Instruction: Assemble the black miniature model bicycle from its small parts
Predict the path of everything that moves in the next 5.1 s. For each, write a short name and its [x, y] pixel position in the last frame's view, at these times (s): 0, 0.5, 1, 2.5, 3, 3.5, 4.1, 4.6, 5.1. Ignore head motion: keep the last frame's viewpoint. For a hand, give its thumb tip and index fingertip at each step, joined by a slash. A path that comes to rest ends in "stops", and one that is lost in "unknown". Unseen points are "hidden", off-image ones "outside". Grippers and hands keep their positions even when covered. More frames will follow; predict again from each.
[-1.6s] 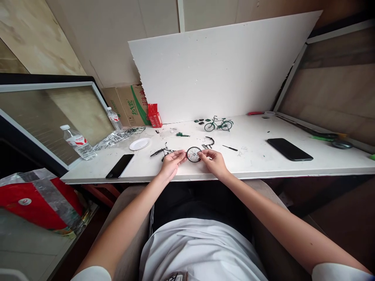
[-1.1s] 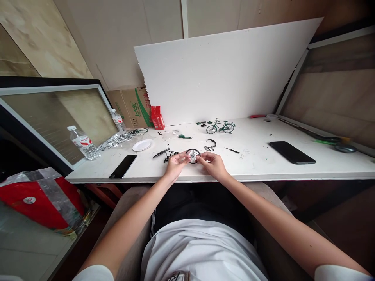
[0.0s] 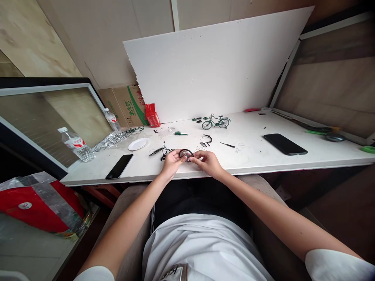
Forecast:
miniature spoked wheel: [186, 155] [185, 155] [184, 158] [192, 149] [189, 156] [186, 158] stops
black model bicycle frame: [162, 151] [162, 151] [162, 151] [164, 152] [166, 153] [163, 151] [162, 150] [157, 144] [175, 145]
small black screwdriver: [228, 144] [228, 144] [228, 144] [228, 144] [228, 144] [228, 144] [226, 144] [207, 143] [194, 148]
left hand: [189, 156]/[184, 151] [188, 157]/[185, 152] [190, 159]/[184, 157] [164, 156]/[160, 159] [165, 150]/[160, 157] [174, 156]/[170, 159] [165, 159]/[165, 158] [158, 147]/[159, 149] [179, 151]/[177, 150]
right hand: [190, 158]/[190, 159] [189, 160]/[190, 161] [188, 165]/[191, 163] [196, 149]/[198, 153] [190, 159]/[194, 158] [191, 156]/[191, 156] [230, 144]/[230, 146] [206, 145]/[206, 145] [196, 148]/[195, 147]

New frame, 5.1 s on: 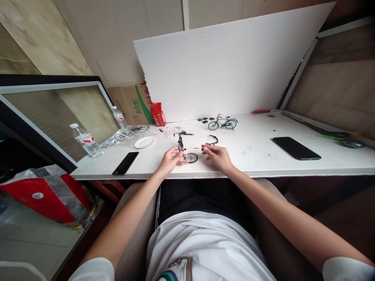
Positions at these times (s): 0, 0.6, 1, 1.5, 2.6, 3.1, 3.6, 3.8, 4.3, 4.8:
black model bicycle frame: [180, 144] [187, 145] [188, 145] [188, 146] [187, 147] stops
small black screwdriver: [200, 148] [195, 149] [195, 150] [195, 150] [196, 151] stops
left hand: [185, 150]/[183, 150] [187, 152]/[187, 156] [187, 152]/[187, 156] [187, 152]/[187, 156] [188, 152]/[189, 157] [189, 154]/[189, 158] stops
right hand: [202, 148]/[201, 147] [197, 148]/[195, 148] [197, 149]/[195, 151] [197, 148]/[195, 151] [197, 148]/[196, 151] [199, 147]/[197, 151] [196, 150]/[196, 149] [197, 150]/[196, 150] [197, 150]/[195, 150] [196, 150]/[195, 154]

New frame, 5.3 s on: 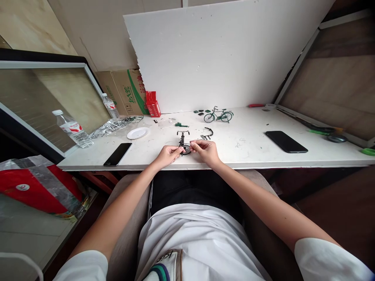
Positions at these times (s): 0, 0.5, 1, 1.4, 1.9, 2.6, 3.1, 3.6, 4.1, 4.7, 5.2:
right hand: [191, 143]/[190, 144] [190, 145]/[190, 142] [191, 142]/[190, 143] [191, 141]/[189, 143] [190, 145]/[191, 138] [189, 144]/[190, 143] [194, 139]/[190, 138] [192, 142]/[195, 135] [192, 143]/[197, 134] [191, 145]/[195, 134] [190, 146]/[192, 137]

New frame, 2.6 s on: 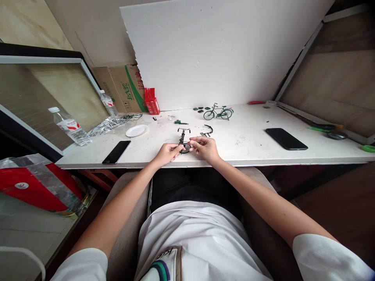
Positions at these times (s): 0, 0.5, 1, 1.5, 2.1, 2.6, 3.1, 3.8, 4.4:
small black screwdriver: [190, 142] [190, 142] [190, 143] [190, 142] [189, 141] [190, 141] [191, 141] [209, 128] hidden
right hand: [189, 141]/[189, 141] [194, 137]/[190, 136] [192, 139]/[194, 132] [192, 140]/[197, 131] [190, 143]/[195, 132] [189, 143]/[191, 134] [190, 141]/[193, 137] [204, 129]/[205, 131] [211, 137]/[207, 133]

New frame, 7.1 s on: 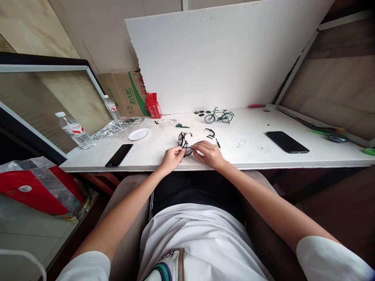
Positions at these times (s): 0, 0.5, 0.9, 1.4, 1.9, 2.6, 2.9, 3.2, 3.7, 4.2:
left hand: [186, 149]/[186, 155] [188, 150]/[187, 157] [188, 151]/[186, 159] [187, 150]/[185, 161] [188, 151]/[187, 156] [187, 152]/[189, 142] [187, 152]/[188, 144] [187, 152]/[188, 144] [185, 149]/[186, 143] [181, 147]/[181, 141]
right hand: [194, 152]/[189, 149] [192, 151]/[189, 149] [192, 151]/[190, 150] [193, 150]/[191, 151] [194, 150]/[190, 150] [194, 151]/[188, 149] [194, 151]/[187, 150] [192, 152]/[190, 150] [208, 133]/[203, 136] [213, 135]/[213, 130]

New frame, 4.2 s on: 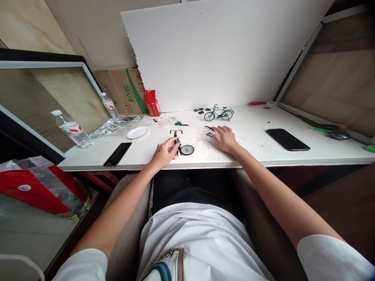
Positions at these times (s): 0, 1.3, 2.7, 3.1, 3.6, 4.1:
curved black miniature fender: [210, 128] [215, 134] [181, 141] [185, 139] [188, 138] [183, 144]
right hand: [213, 133]/[213, 128] [222, 135]/[221, 131] [192, 143]/[191, 137] [193, 139]/[194, 136] [195, 137]/[198, 133] [191, 143]/[189, 139]

